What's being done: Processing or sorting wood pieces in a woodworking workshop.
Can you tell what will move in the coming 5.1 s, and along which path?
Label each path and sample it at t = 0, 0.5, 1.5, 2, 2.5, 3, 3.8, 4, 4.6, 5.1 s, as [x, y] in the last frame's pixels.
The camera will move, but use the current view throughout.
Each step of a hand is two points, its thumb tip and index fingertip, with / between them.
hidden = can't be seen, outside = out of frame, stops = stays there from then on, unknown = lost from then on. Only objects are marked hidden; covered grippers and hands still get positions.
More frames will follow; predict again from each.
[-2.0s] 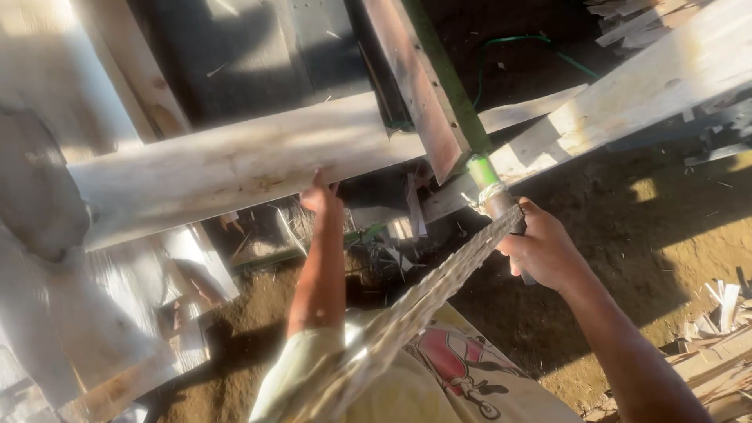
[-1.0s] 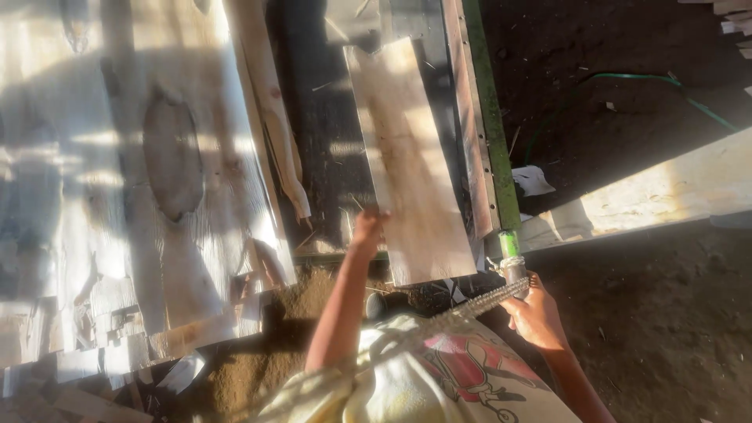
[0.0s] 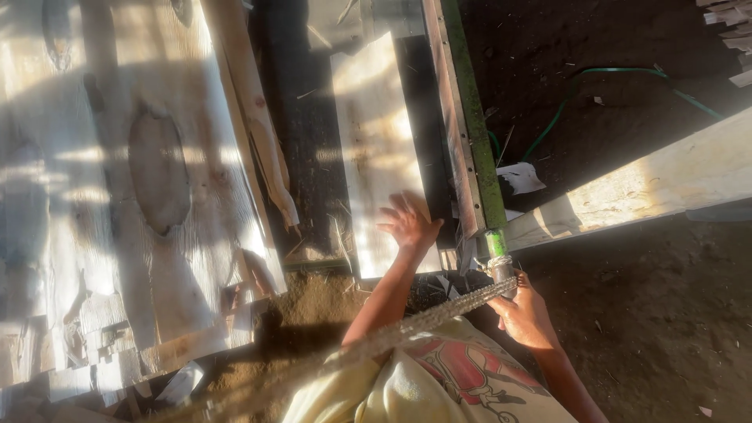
tan wood veneer piece with orange stain: [381, 155] [404, 125] [426, 108] [432, 112] [429, 118] [429, 119] [428, 126] [427, 126] [430, 126] [437, 123]
left hand: [436, 219]/[402, 190] [382, 199]/[376, 179] [421, 177]/[401, 147] [431, 166]/[410, 138] [437, 169]/[415, 142] [433, 169]/[414, 140] stops
right hand: [487, 294]/[497, 277] [493, 296]/[498, 276] [495, 293]/[506, 260] [489, 296]/[506, 262] [489, 297]/[503, 264] [490, 296]/[503, 264] [490, 300]/[503, 267] [491, 300]/[504, 268] [491, 297]/[505, 268] [480, 296]/[493, 279]

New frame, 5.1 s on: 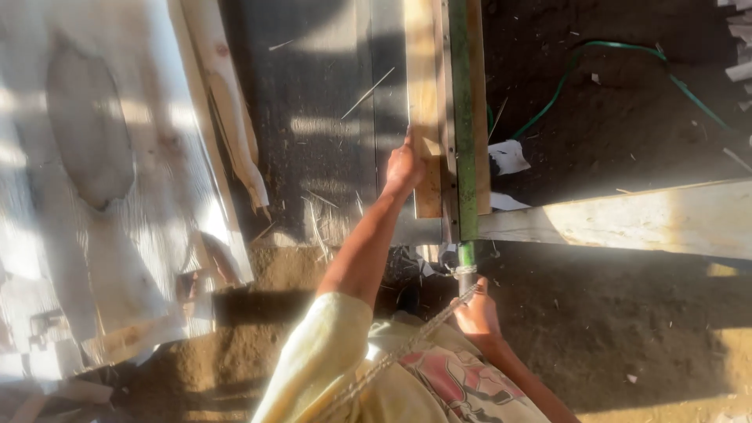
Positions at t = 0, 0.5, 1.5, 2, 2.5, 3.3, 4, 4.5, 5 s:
green cutter blade arm with metal handle: [462, 123] [476, 140] [520, 138] [520, 138] [520, 138] [520, 138] [520, 138] [494, 125] [479, 129]
tan wood veneer piece with orange stain: [428, 94] [446, 108] [483, 135] [483, 135] [483, 135] [576, 49] [400, 125] [431, 107] [433, 92]
narrow wood veneer strip: hidden [399, 108] [281, 146] stops
left hand: [419, 161]/[408, 126] [391, 169]/[385, 159] [415, 198]/[388, 178] [415, 199]/[397, 177] [410, 200]/[396, 177] [427, 188]/[423, 165] [389, 216]/[390, 200] [408, 200]/[400, 168] [419, 186]/[413, 155]
right hand: [459, 300]/[474, 284] [469, 310]/[485, 281] [444, 190]/[455, 179] [443, 183]/[446, 177] [443, 193]/[444, 174] [558, 181]/[565, 166] [525, 291]/[518, 260] [493, 330]/[516, 280] [488, 324]/[504, 276]

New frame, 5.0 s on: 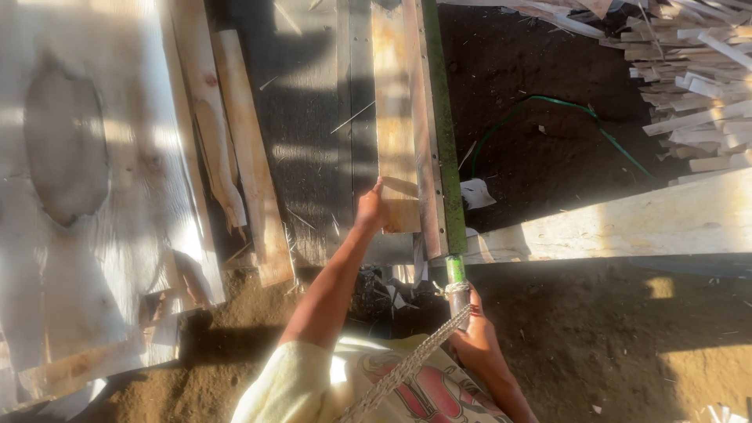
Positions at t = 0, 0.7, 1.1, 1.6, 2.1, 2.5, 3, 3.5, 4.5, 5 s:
green cutter blade arm with metal handle: [436, 141] [456, 140] [465, 140] [458, 147] [466, 134] [450, 138] [440, 141] [440, 138] [440, 154] [448, 163]
tan wood veneer piece with orange stain: [398, 120] [393, 120] [387, 119] [386, 121] [385, 116] [392, 117] [396, 120] [395, 117] [394, 125] [389, 133]
left hand: [385, 202]/[380, 174] [382, 206]/[381, 177] [385, 203]/[382, 173] [384, 203]/[379, 174] [386, 201]/[380, 171] [387, 198]/[384, 169] [387, 199]/[383, 171] [386, 201]/[383, 171] [388, 201]/[382, 173] [377, 185]/[378, 178]

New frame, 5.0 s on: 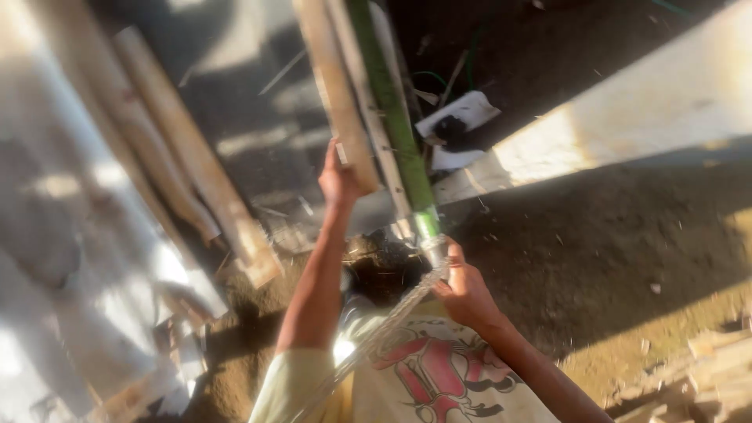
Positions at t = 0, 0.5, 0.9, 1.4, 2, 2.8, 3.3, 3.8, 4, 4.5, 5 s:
green cutter blade arm with metal handle: [385, 106] [404, 78] [404, 78] [404, 78] [404, 78] [404, 78] [404, 78] [404, 78] [404, 78] [404, 78] [389, 105]
tan wood veneer piece with orange stain: [335, 82] [329, 83] [332, 81] [336, 90] [351, 77] [340, 82] [329, 90] [288, 134] [192, 179] [269, 195] [273, 192]
narrow wood veneer strip: hidden [431, 92] [431, 92] [431, 92] [448, 105] [434, 104] [463, 46] outside [229, 150] stops
left hand: [337, 149]/[337, 139] [347, 178]/[330, 158] [350, 176]/[340, 159] [352, 169]/[340, 154] [368, 168]/[350, 153] [366, 167]/[346, 151] [352, 180]/[340, 165] [307, 227]/[302, 214] [232, 277]/[232, 269] [250, 257]/[210, 228] [289, 209]/[250, 177]
right hand: [432, 278]/[445, 235] [422, 201]/[421, 191] [408, 159]/[405, 159] [418, 123]/[415, 123] [414, 88]/[408, 94] [426, 133]/[427, 133] [453, 135]/[450, 128] [404, 182]/[398, 157] [388, 207]/[377, 184] [490, 267]/[482, 233] [461, 296]/[465, 251]

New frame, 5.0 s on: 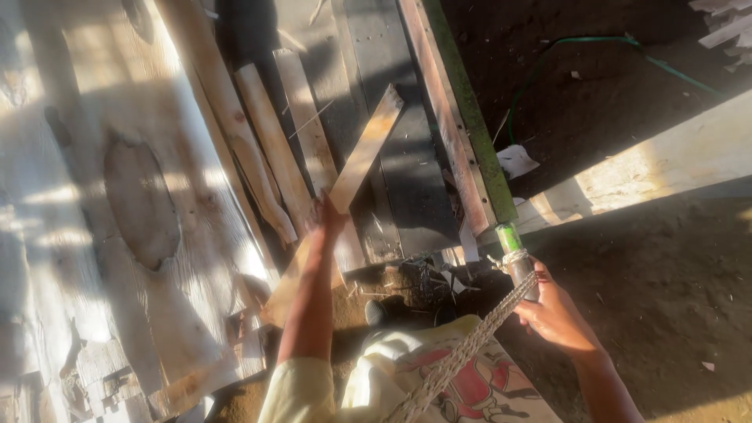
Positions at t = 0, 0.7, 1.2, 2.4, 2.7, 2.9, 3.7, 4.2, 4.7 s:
green cutter blade arm with metal handle: [463, 129] [459, 148] [457, 149] [452, 137] [458, 132] [459, 134] [459, 136] [465, 134] [478, 141]
tan wood veneer piece with orange stain: [336, 202] [310, 193] [313, 200] [236, 214] stops
narrow wood veneer strip: [316, 155] [316, 155] [316, 155] [316, 155] [320, 159] [318, 136] [331, 191] [313, 207] [321, 197]
left hand: [349, 218]/[320, 186] [313, 193]/[322, 174] [316, 196]/[325, 178] [321, 201]/[284, 189] [348, 202]/[313, 194] [327, 190]/[330, 186] [339, 220]/[305, 193] [299, 229]/[312, 194] [302, 212]/[316, 181]
right hand: [512, 302]/[516, 263] [504, 296]/[515, 261] [499, 299]/[505, 269] [496, 296]/[506, 276] [495, 295]/[507, 274] [496, 297]/[508, 276] [495, 295]/[508, 272] [508, 298]/[514, 273] [526, 299]/[537, 276]

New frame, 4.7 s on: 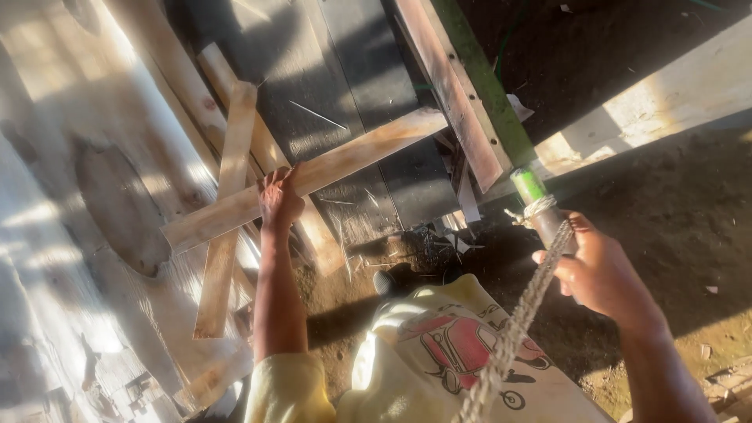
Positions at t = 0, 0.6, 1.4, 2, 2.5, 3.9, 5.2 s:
green cutter blade arm with metal handle: [466, 94] [443, 96] [434, 71] [434, 71] [434, 71] [434, 71] hidden
tan wood veneer piece with orange stain: [229, 194] [229, 194] [229, 194] [229, 194] [258, 198] [286, 105] [121, 418]
narrow wood veneer strip: [269, 156] [269, 156] [269, 156] [269, 156] hidden [257, 197] outside
narrow wood veneer strip: [308, 179] [287, 163] [278, 264] [198, 242] [252, 171] [280, 143] outside
left hand: [291, 196]/[301, 161] [298, 207]/[268, 172] [280, 273]/[273, 260] [205, 245]/[194, 229] [239, 254]/[209, 233] [250, 246]/[255, 237] outside
right hand: [533, 256]/[543, 231] [504, 252]/[509, 240] [372, 316]/[356, 298] [295, 312]/[304, 304] [311, 229]/[328, 222] [317, 223]/[330, 210] outside/[134, 414]

